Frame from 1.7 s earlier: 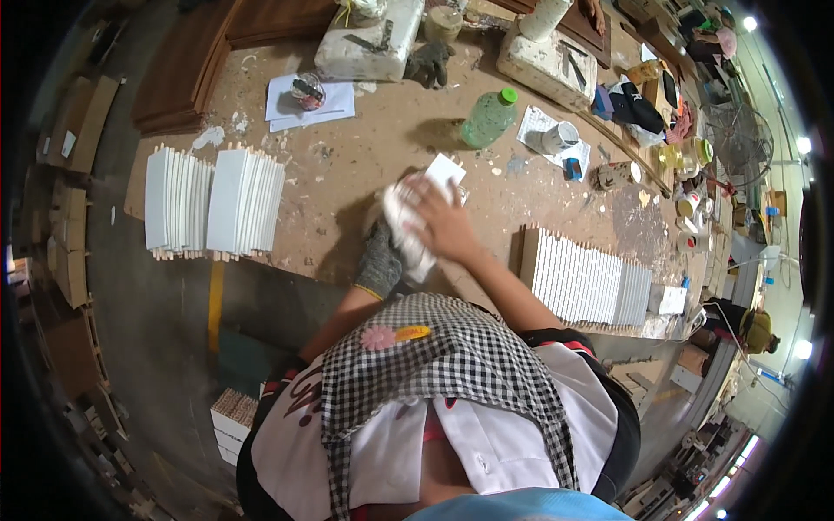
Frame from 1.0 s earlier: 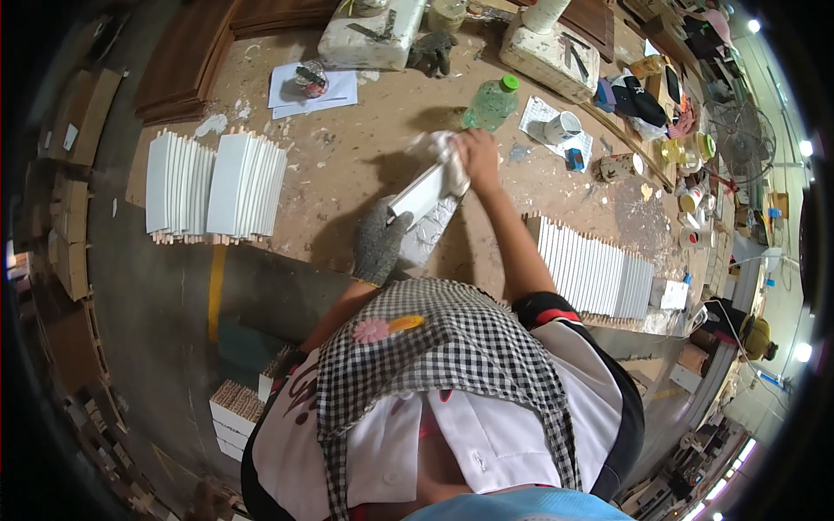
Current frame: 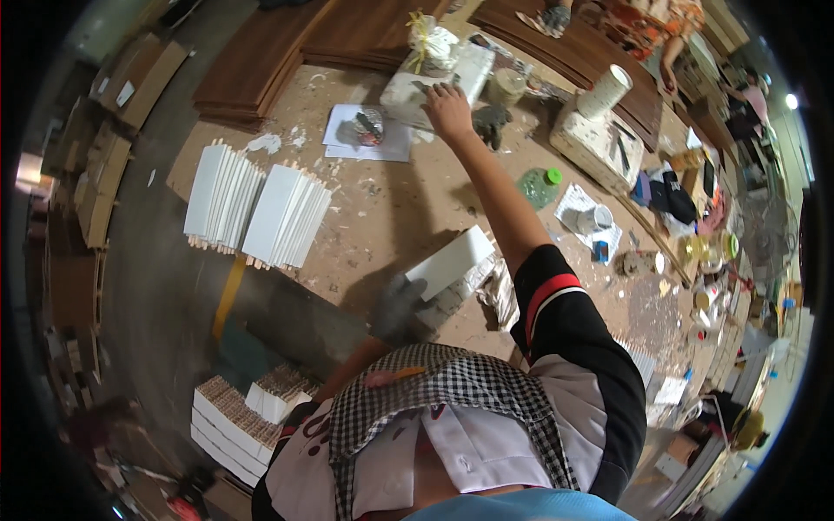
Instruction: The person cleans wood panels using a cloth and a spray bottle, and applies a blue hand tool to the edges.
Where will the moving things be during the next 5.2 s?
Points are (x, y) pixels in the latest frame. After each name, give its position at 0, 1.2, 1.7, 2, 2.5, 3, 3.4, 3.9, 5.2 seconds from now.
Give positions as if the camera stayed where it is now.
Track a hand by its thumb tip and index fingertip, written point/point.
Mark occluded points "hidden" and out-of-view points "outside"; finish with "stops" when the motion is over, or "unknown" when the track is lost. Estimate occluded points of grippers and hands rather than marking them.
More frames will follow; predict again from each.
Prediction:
white wood slat: (447, 263) (451, 256) (458, 254) (445, 262) (462, 249) (458, 254) (444, 252) (450, 262) (460, 260)
crumpled white cloth: (502, 292) (502, 292) (502, 292) (502, 292) (490, 285) (478, 279) (469, 274) (513, 244) (517, 303)
thin metal scraper blade: (425, 87) (457, 260) (452, 267) (464, 193) (455, 147) (447, 113) (441, 92) stops
left hand: (421, 280)/(426, 278) (424, 276)/(421, 260) (423, 278)/(420, 262) (409, 275)/(413, 267) (426, 252)/(432, 248) (420, 272)/(426, 266) (424, 286)/(422, 267) (420, 295)/(422, 273) (430, 260)/(425, 251)
right hand: (431, 104)/(431, 99) (462, 273)/(458, 253) (470, 274)/(459, 255) (473, 201)/(470, 196) (459, 89)/(466, 78) (512, 267)/(517, 250) (481, 254)/(489, 247) (542, 217)/(540, 217) (604, 245)/(612, 235)

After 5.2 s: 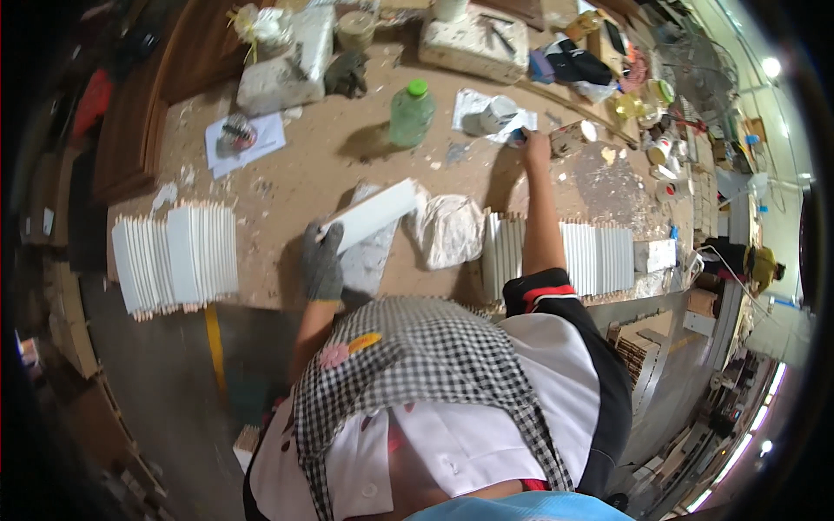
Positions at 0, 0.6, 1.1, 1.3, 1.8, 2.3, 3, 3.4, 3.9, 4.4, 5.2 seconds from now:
white wood slat: (369, 215) (371, 211) (370, 212) (371, 212) (367, 214) (371, 212) (365, 213) (363, 216) (355, 217) (352, 217) (369, 220)
crumpled white cloth: (448, 229) (448, 229) (448, 229) (448, 229) (448, 229) (440, 226) (443, 193) (453, 193) stops
small blue hand tool: (517, 137) (421, 169) (403, 177) (398, 181) (475, 145) (493, 145) (493, 145) (492, 140) (478, 159) (398, 210) (498, 140)
left hand: (334, 230)/(329, 224) (341, 224)/(335, 216) (342, 225)/(336, 216) (343, 225)/(336, 216) (334, 226)/(332, 221) (315, 239)/(301, 227) (367, 252)/(337, 221) (350, 243)/(366, 218) (338, 221)/(353, 192) (334, 235)/(342, 197) (366, 248)/(344, 202)
right hand: (517, 135)/(521, 122) (425, 175)/(414, 158) (415, 176)/(401, 163) (420, 177)/(399, 164) (478, 149)/(477, 139) (429, 233)/(423, 211) (446, 169)/(451, 174) (499, 145)/(505, 131) (482, 169)/(483, 150) (404, 223)/(404, 195) (486, 148)/(500, 132)

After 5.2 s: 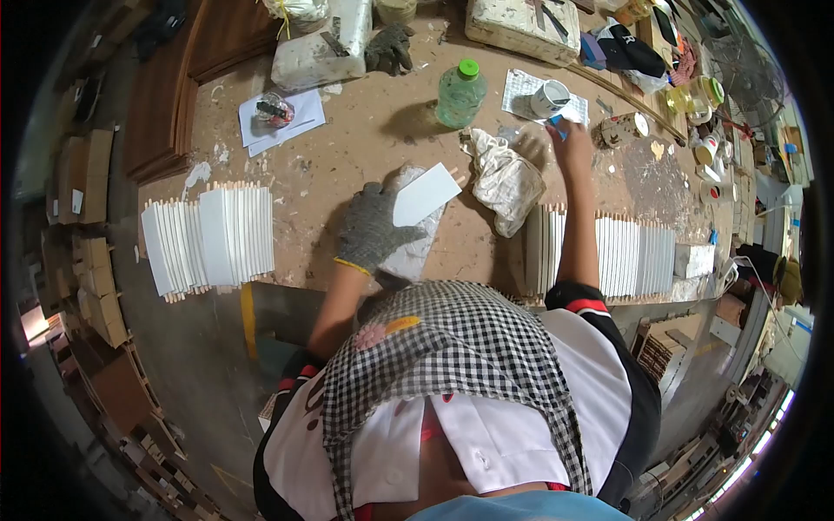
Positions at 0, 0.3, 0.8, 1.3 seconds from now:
white wood slat: (417, 201) (412, 201) (424, 207) (407, 237)
crumpled white cloth: (506, 180) (503, 173) (410, 194) (438, 217)
left hand: (412, 231)/(391, 181) (403, 238)/(378, 201) (410, 242)/(397, 211) (392, 292)/(404, 270)
right hand: (543, 133)/(559, 118) (499, 181)/(496, 157) (403, 195)/(416, 186) (423, 194)/(431, 183)

